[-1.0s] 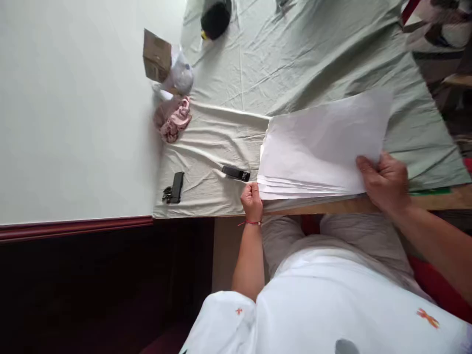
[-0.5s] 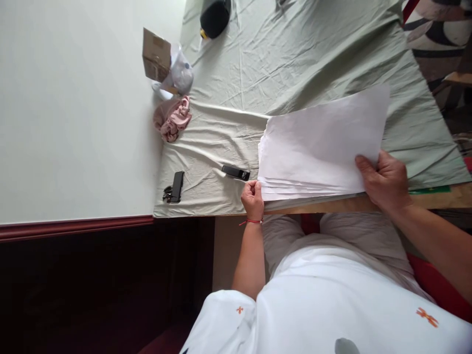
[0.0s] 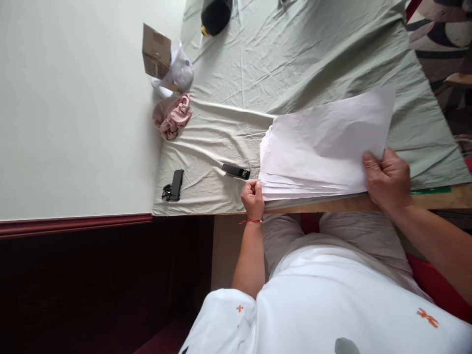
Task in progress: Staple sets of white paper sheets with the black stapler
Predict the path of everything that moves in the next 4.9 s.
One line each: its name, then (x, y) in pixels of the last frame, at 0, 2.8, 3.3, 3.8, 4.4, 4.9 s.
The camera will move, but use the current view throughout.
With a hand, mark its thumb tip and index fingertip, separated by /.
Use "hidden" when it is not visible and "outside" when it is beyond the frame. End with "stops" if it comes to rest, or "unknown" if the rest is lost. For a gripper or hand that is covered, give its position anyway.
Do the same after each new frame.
stack of white paper sheets: (324, 150) (328, 149) (322, 152) (308, 149) (306, 157) (310, 163)
left hand: (258, 181)/(260, 183) (262, 181)/(259, 176) (255, 177)/(257, 173) (253, 177)/(250, 168) (258, 187)/(251, 177) (265, 191)/(260, 181)
right hand: (363, 155)/(360, 155) (366, 153)/(362, 152) (362, 154)/(357, 152) (352, 163)/(349, 147) (339, 174)/(340, 164) (335, 183)/(337, 169)

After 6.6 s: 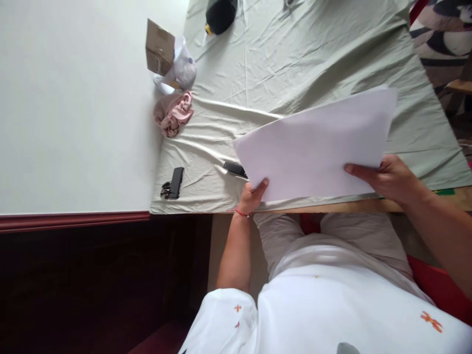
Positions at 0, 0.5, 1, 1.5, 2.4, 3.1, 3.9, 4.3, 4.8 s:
stack of white paper sheets: (313, 150) (316, 161) (306, 153) (296, 157) (297, 157) stops
left hand: (268, 181)/(268, 178) (262, 184)/(262, 185) (248, 177)/(248, 185) (248, 181)/(246, 186) (246, 180)/(244, 184) (236, 182)/(235, 181) (241, 182)/(244, 166) (240, 182)/(244, 167) (240, 184)/(247, 168)

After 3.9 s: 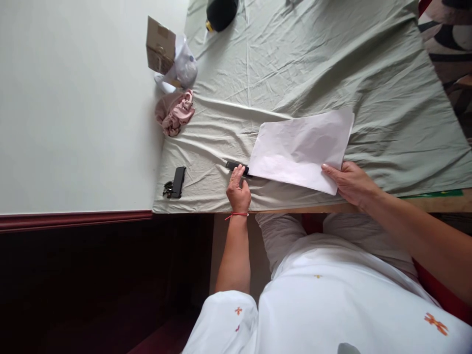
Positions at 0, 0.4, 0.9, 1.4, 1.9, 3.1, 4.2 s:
stack of white paper sheets: (301, 151) (300, 153) (303, 154) (309, 156) (316, 159) (315, 156) (317, 153)
left hand: (244, 182)/(247, 166) (243, 181)/(247, 167) (243, 183)/(250, 168) (244, 186)/(241, 179) (262, 188)/(257, 178) (263, 189)/(262, 192) (267, 193)/(265, 193)

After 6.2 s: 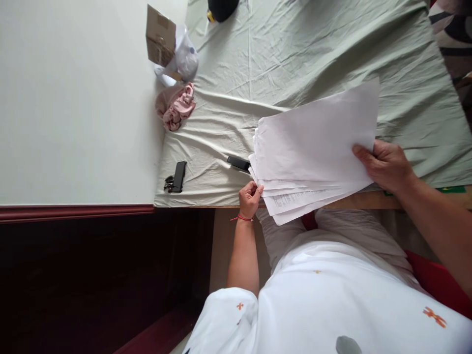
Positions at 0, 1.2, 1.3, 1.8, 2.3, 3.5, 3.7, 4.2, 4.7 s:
stack of white paper sheets: (317, 151) (318, 151) (315, 152) (319, 149) (316, 152) (312, 156) (312, 157) (311, 170) (310, 169)
left hand: (263, 185)/(258, 194) (261, 186)/(260, 187) (261, 187)/(260, 187) (260, 188)/(260, 187) (260, 188)/(260, 186) (255, 180)/(258, 183) (253, 179)/(256, 176) (252, 181)/(254, 176) (252, 179)/(257, 178)

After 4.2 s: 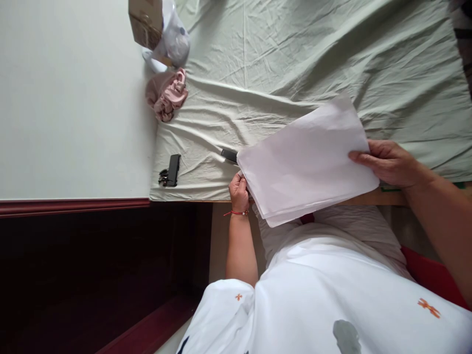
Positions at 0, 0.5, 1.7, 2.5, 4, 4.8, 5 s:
stack of white paper sheets: (307, 164) (306, 163) (319, 146) (315, 147) (305, 151) (297, 146) (298, 147)
right hand: (349, 156)/(339, 154) (345, 158)/(339, 159) (341, 162)/(338, 148) (340, 167)/(339, 149) (334, 161)/(337, 160) (318, 164)/(324, 163) (319, 166)/(324, 165)

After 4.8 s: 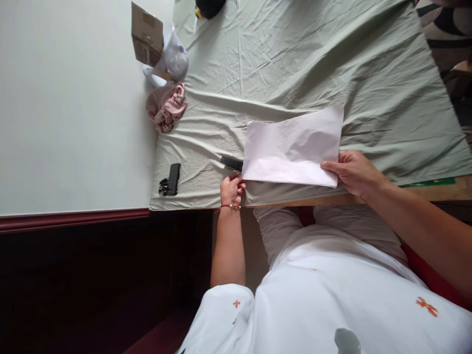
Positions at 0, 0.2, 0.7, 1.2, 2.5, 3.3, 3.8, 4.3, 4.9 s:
left hand: (245, 174)/(238, 175) (244, 176)/(239, 175) (242, 176)/(236, 174) (231, 176)/(225, 170) (237, 179)/(241, 162) (241, 177)/(244, 176) (247, 178)/(247, 180) (245, 179)/(247, 182) (249, 182)/(248, 179)
right hand: (315, 166)/(320, 165) (316, 168)/(321, 167) (314, 166)/(321, 167) (312, 168)/(317, 170) (319, 166)/(319, 169) (330, 165)/(341, 172) (330, 164)/(344, 173) (330, 161)/(327, 158) (333, 158)/(332, 158)

